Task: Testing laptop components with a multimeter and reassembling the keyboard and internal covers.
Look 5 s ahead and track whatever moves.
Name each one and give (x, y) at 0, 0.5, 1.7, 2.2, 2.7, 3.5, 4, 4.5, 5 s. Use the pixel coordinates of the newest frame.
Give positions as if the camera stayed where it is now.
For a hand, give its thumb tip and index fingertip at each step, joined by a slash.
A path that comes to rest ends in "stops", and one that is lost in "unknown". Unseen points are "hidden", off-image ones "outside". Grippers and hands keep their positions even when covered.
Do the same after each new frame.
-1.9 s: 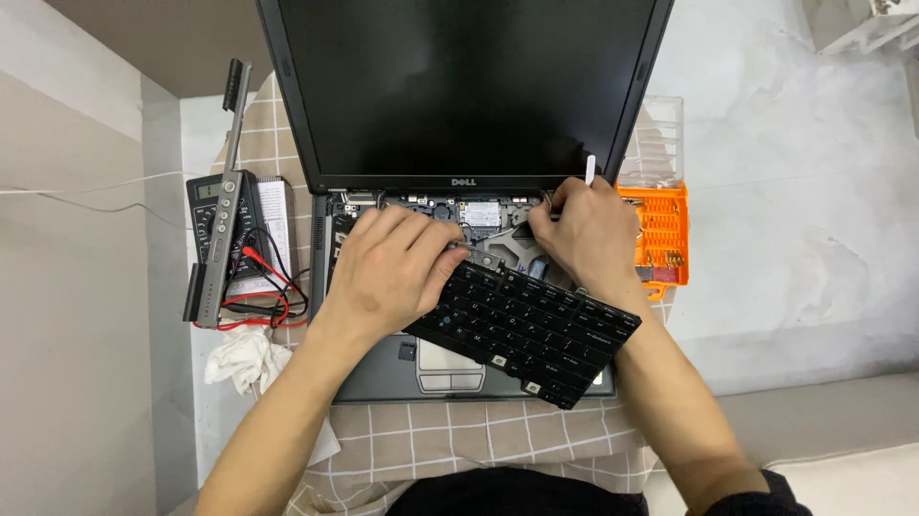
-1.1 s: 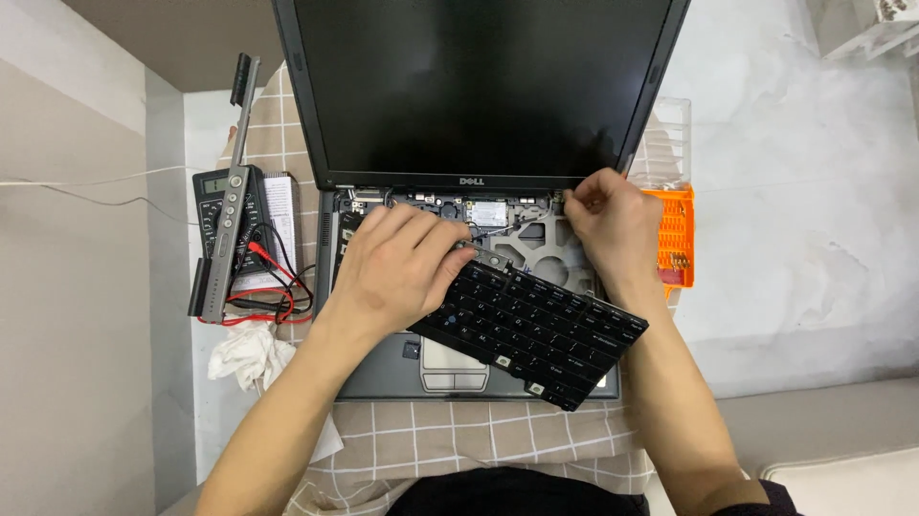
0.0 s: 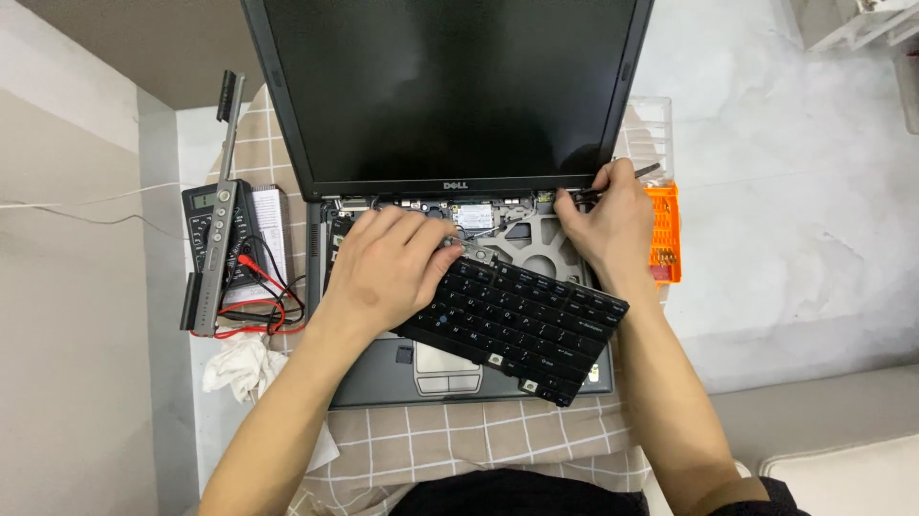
black laptop keyboard: (478, 310) (462, 290) (457, 264) (462, 268) (465, 266) (459, 265) (464, 257) (459, 261) (458, 264)
metal tweezers: (636, 175) (641, 184) (638, 253) (638, 246) (615, 262) (635, 259) (640, 252) (628, 257) (626, 268)
left hand: (459, 248)/(452, 231) (448, 225)/(434, 214) (431, 213)/(415, 200) (440, 217)/(424, 210) (399, 289)/(352, 219) (378, 328)/(356, 217) (379, 321)/(355, 203) (384, 288)/(360, 207) (384, 256)/(364, 212)
right hand: (562, 198)/(600, 185) (564, 199)/(604, 190) (591, 262)/(624, 266) (595, 242)/(630, 251) (564, 263)/(597, 267) (584, 268)/(629, 249) (591, 253)/(636, 241) (583, 258)/(625, 251) (587, 262)/(622, 266)

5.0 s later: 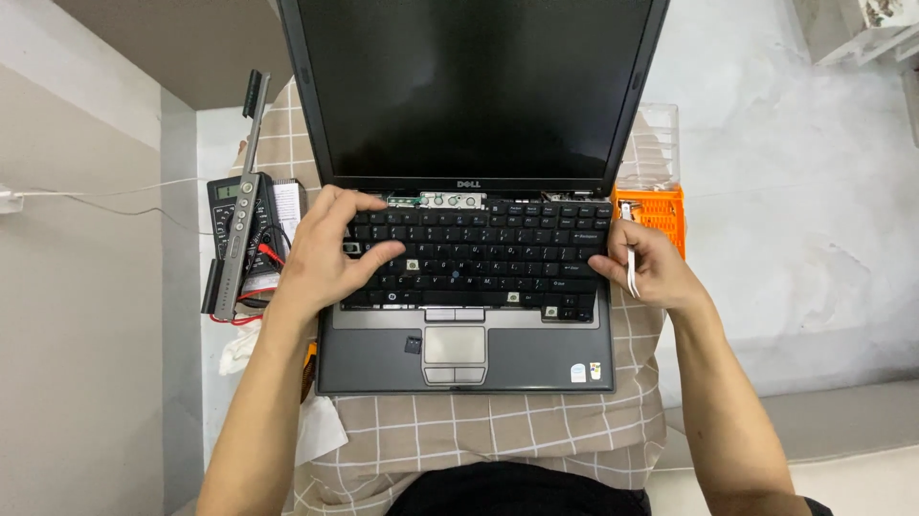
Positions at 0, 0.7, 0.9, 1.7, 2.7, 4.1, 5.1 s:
metal tweezers: (632, 267) (623, 267) (630, 263) (617, 262) (603, 237) (605, 237) (628, 234)
black keycap: (412, 344) (412, 344) (412, 344) (412, 344) (412, 344) (420, 409) (362, 282)
left hand: (401, 248)/(384, 205) (392, 222)/(380, 207) (388, 218)/(378, 208) (376, 224)/(345, 211) (380, 253)/(367, 250) (429, 433)/(401, 425) (352, 290)/(348, 284)
right hand: (594, 260)/(628, 265) (584, 260)/(617, 268) (586, 255)/(620, 263) (581, 238)/(613, 264) (580, 213)/(604, 229) (573, 214)/(607, 234) (601, 216)/(635, 232)

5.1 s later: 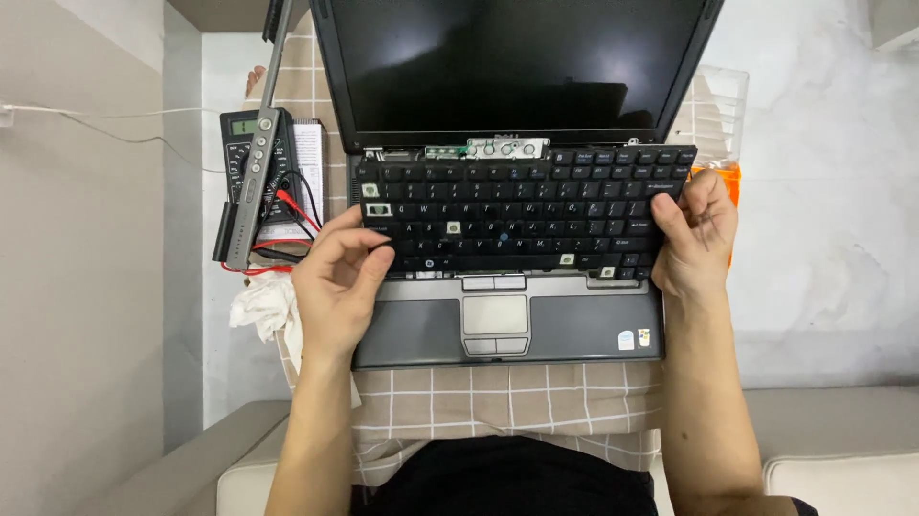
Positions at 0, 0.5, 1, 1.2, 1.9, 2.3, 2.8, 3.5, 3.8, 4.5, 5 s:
metal tweezers: (689, 215) (685, 231) (683, 231) (682, 235) (684, 227) stops
black keycap: (392, 244) (444, 237) (450, 227) hidden hidden hidden hidden hidden hidden hidden (449, 245)
left hand: (385, 251)/(380, 244) (440, 240)/(438, 227) (446, 230)/(441, 226) (453, 233)/(416, 209) (432, 226)/(385, 186) (447, 231)/(387, 187) (454, 235)/(394, 188) (450, 235)/(442, 232) (449, 235)/(431, 231) (448, 239)/(448, 231) (436, 253)/(451, 238)
right hand: (661, 193)/(697, 214) (651, 193)/(685, 218) (652, 194)/(684, 220) (653, 196)/(685, 223) (652, 195)/(682, 220) stops

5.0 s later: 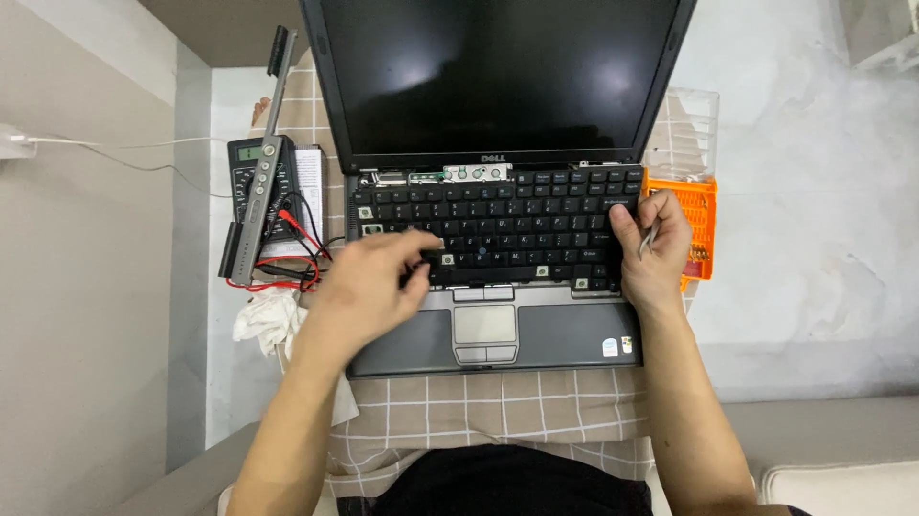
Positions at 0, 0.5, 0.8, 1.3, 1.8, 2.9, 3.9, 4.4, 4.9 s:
left hand: (422, 263)/(435, 249) (436, 252)/(437, 242) (439, 257)/(440, 242) (429, 249)/(430, 244) (429, 238)/(423, 242) (429, 243)/(438, 236) (437, 244)/(447, 155) (442, 249)/(436, 183) (439, 240)/(448, 164)

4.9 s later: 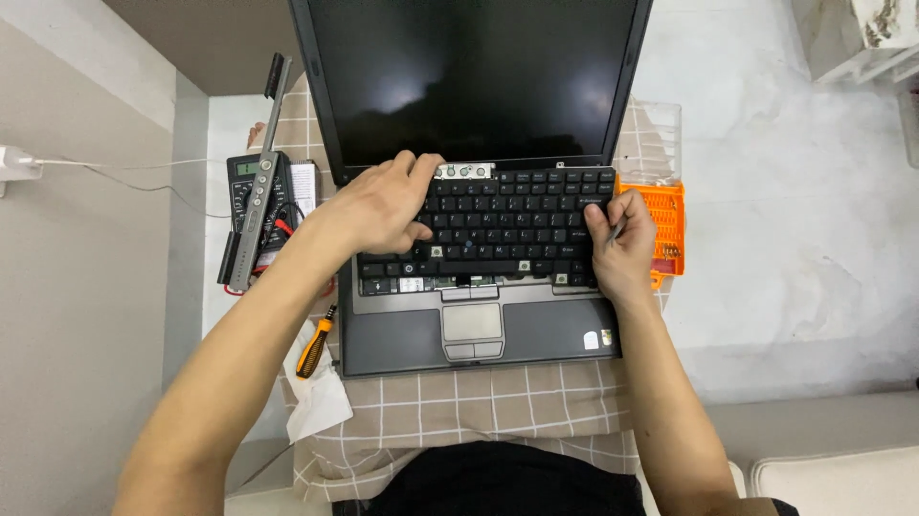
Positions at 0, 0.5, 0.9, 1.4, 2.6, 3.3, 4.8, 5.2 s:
black keycap: (462, 280) (462, 280) hidden hidden hidden (479, 296) (438, 256) hidden
left hand: (425, 236)/(432, 166) (421, 233)/(439, 149) (424, 248)/(447, 146) (423, 247)/(455, 156) (451, 291)/(432, 246) (477, 303)/(473, 290) (434, 253)/(431, 251) (457, 284)/(435, 259)

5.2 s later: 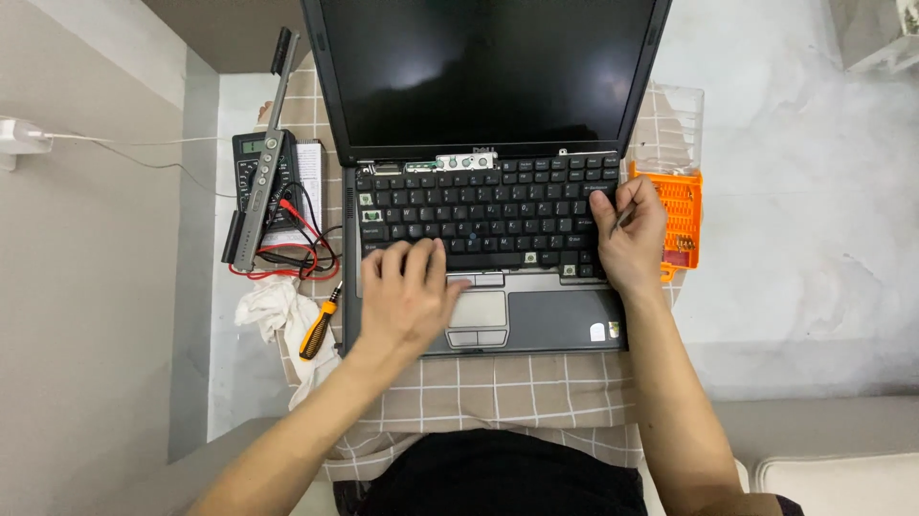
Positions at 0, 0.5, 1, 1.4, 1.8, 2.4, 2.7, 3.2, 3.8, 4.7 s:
left hand: (462, 272)/(440, 246) (442, 238)/(439, 231) (440, 237)/(459, 162) (442, 239)/(486, 151) (442, 242)/(485, 165) (440, 248)/(489, 160) (435, 244)/(468, 174) (454, 287)/(445, 252) (443, 274)/(450, 246) (437, 275)/(440, 256)

